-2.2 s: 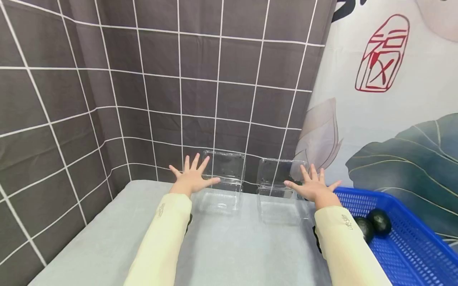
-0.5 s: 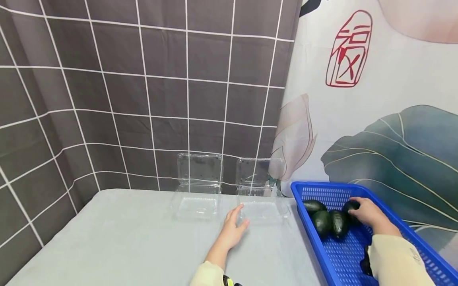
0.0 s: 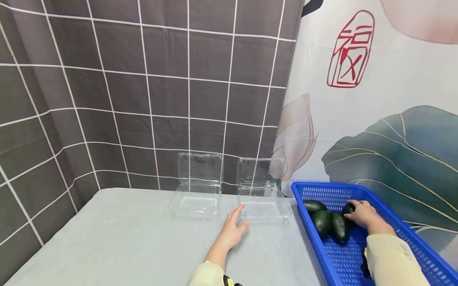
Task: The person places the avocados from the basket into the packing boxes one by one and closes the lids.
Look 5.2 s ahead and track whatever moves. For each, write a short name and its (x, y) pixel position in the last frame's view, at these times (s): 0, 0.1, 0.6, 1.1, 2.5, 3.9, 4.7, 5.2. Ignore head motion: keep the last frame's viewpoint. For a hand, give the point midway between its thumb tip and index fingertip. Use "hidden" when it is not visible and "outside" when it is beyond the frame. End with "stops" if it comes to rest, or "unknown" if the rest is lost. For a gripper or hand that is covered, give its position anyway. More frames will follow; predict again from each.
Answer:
dark green avocado: (352, 211) (352, 212) (351, 212) (351, 206) (336, 179) (310, 171) (291, 176) (286, 181)

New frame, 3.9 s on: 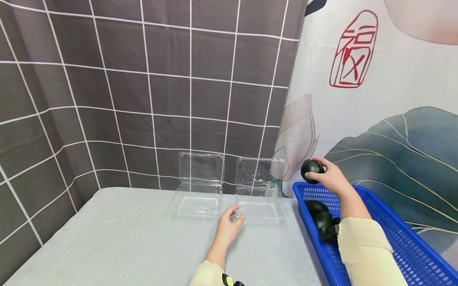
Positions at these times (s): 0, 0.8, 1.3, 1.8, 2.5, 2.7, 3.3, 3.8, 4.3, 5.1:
dark green avocado: (312, 172) (293, 176) (288, 182) (283, 186) (276, 197) (275, 199) (273, 205) (271, 206) stops
right hand: (313, 166) (294, 171) (286, 177) (281, 183) (273, 195) (271, 199) (269, 207) stops

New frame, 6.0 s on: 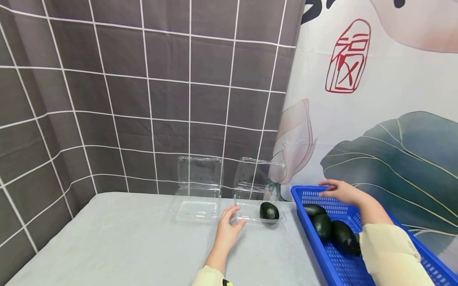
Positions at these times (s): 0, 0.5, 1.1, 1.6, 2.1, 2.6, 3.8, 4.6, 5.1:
dark green avocado: (343, 238) (343, 238) (343, 236) (344, 232) (342, 217) (325, 198) (289, 190) (274, 190) (268, 192)
right hand: (323, 192) (341, 222) (343, 229) (344, 223) (341, 209) (323, 193) (287, 186) (273, 185) (268, 187)

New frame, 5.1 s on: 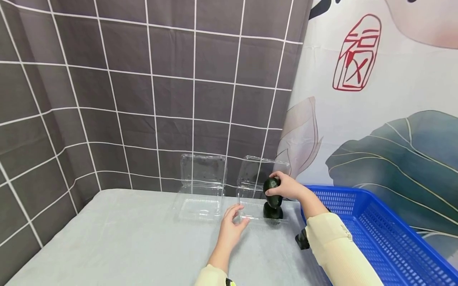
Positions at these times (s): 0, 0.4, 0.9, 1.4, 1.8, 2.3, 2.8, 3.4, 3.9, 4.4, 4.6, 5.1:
dark green avocado: (273, 192) (272, 193) (269, 195) (267, 196) (265, 197) (260, 200) (256, 203) (251, 206) stops
right hand: (272, 186) (271, 186) (268, 188) (267, 190) (264, 191) (260, 194) (256, 195) (251, 199) (250, 201) (252, 201) (260, 194) (287, 190)

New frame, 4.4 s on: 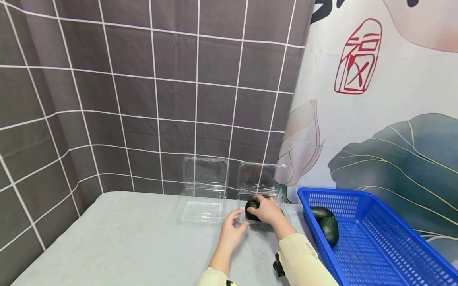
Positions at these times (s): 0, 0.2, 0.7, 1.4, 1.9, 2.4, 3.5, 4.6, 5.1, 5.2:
clear plastic clamshell box: (262, 200) (262, 200) (262, 200) (261, 201) (263, 208) (262, 210) (264, 209) (270, 205) stops
clear plastic clamshell box: (204, 195) (204, 195) (204, 195) (204, 195) (204, 195) (204, 195) (204, 195) (204, 194) (212, 207) (219, 214)
left hand: (249, 219) (248, 219) (248, 219) (245, 215) (243, 211) (247, 215) (249, 220) (174, 200) (184, 219) (187, 224)
right hand: (255, 204) (263, 197) (289, 193) (294, 186) (297, 201) (295, 216) (293, 224) (294, 220) (293, 174) (311, 157)

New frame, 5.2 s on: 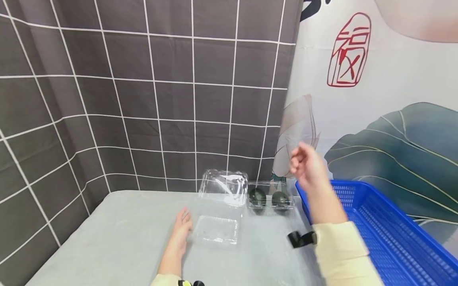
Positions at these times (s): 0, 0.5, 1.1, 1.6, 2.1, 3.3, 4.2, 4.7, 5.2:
dark green avocado: (326, 219) (326, 219) (328, 224) (330, 213) (330, 198) (317, 180) (300, 179) (291, 180) (283, 181)
left hand: (190, 218) (201, 220) (203, 218) stops
right hand: (303, 150) (338, 199) (331, 216) (334, 205) (331, 192) (322, 175) (302, 176) (292, 176) (284, 177)

